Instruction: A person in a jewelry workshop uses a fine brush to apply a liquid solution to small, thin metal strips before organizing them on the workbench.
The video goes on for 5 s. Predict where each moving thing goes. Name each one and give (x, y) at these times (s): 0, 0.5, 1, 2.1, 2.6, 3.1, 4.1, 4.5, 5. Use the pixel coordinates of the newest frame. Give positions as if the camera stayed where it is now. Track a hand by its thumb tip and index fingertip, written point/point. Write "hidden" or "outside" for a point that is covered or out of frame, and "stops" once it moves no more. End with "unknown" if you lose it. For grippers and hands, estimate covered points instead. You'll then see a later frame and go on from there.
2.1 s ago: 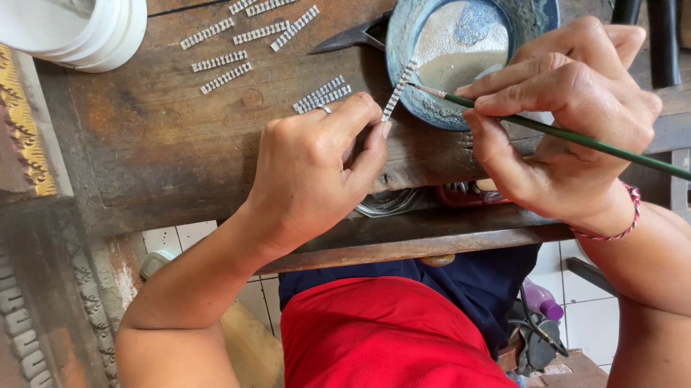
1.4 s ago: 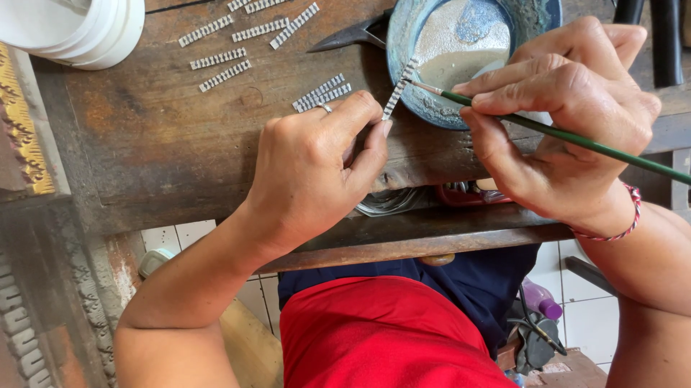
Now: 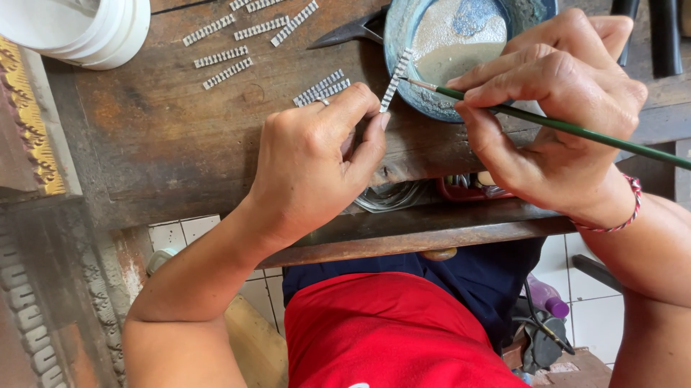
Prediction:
fine green-handled paintbrush: (553, 123) (551, 123) (550, 124) (604, 33) (581, 13) (605, 25) (570, 114) stops
right hand: (464, 85)/(474, 104) (467, 86)/(477, 103) (461, 85)/(474, 103) (529, 38)/(572, 27) (561, 7)/(587, 8) (536, 26)/(563, 30) (478, 83)/(502, 97) (475, 79)/(501, 94) (472, 78)/(497, 93)

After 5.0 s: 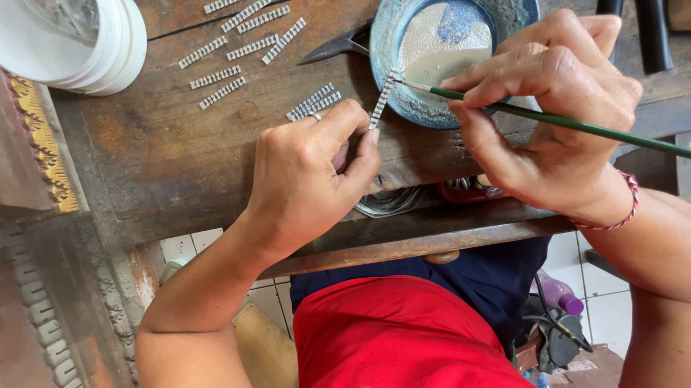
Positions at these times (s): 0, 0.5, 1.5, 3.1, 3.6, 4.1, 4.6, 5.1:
fine green-handled paintbrush: (550, 119) (548, 119) (546, 123) hidden (576, 25) (567, 83) (560, 105) (558, 105)

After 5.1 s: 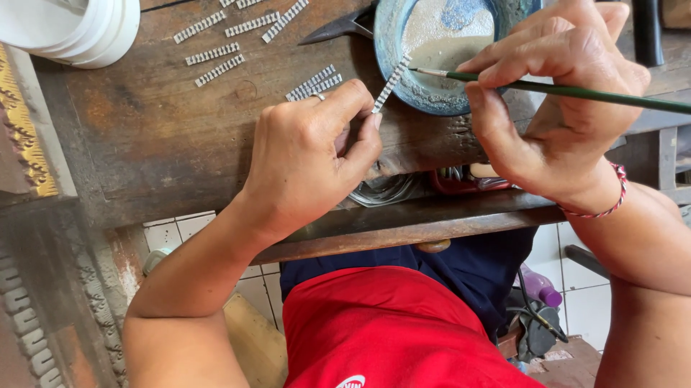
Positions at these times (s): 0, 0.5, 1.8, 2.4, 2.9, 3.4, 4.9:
fine green-handled paintbrush: (558, 91) (555, 93) (551, 99) (549, 99) (551, 102) (549, 103) outside
thin segmented silver metal strip: (391, 84) (391, 85) (391, 85) (392, 85) (392, 85) (392, 84) (385, 70)
right hand: (478, 75)/(492, 84) (472, 74)/(486, 84) (473, 73)/(484, 87) (471, 71)/(481, 89) (475, 76)/(484, 89) (471, 77)/(482, 92) (552, 1)/outside

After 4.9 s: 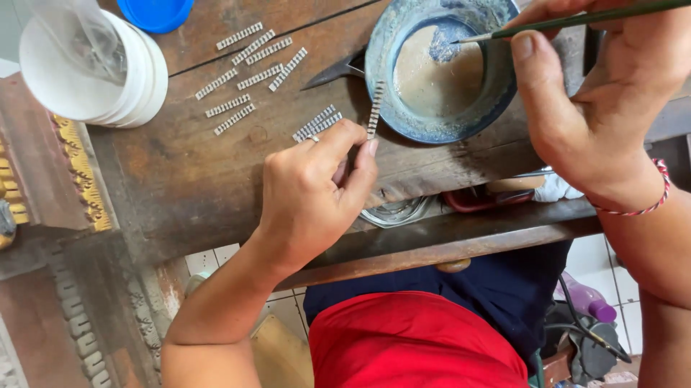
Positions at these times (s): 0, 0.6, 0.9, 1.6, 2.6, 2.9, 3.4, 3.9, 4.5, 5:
fine green-handled paintbrush: (583, 18) (558, 35) (550, 63) (529, 132) (518, 145) stops
right hand: (527, 33)/(563, 14) (495, 43)/(526, 38) unknown

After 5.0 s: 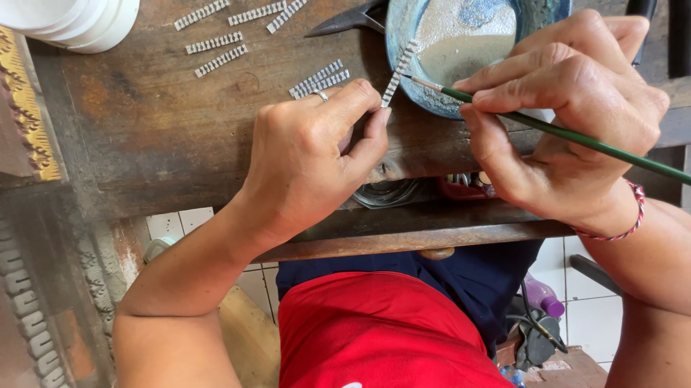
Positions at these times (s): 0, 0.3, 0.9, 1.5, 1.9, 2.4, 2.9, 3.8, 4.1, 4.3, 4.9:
fine green-handled paintbrush: (554, 129) (560, 127) (558, 128) (558, 129) (556, 128) (558, 124) (557, 124) (566, 101) (552, 111) (552, 112) (542, 110)
right hand: (472, 85)/(487, 107) (474, 84)/(487, 104) (469, 81)/(480, 105) (471, 84)/(483, 103) (472, 85)/(486, 105) (477, 81)/(491, 99) (473, 82)/(488, 99) (496, 86)/(589, 32) (483, 90)/(504, 101) (481, 87)/(494, 104) (477, 84)/(496, 98)

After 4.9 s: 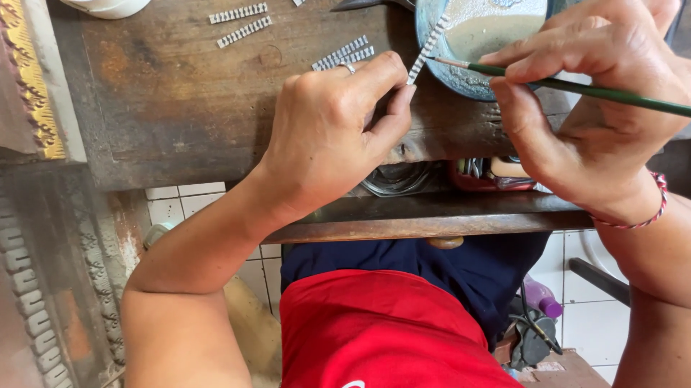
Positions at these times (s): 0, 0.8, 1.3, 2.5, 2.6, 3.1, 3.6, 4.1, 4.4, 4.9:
fine green-handled paintbrush: (572, 87) outside hidden (569, 99) (569, 101) (566, 102) (568, 102) (571, 104) (572, 104) (592, 85)
right hand: (506, 61)/(524, 74) outside unknown

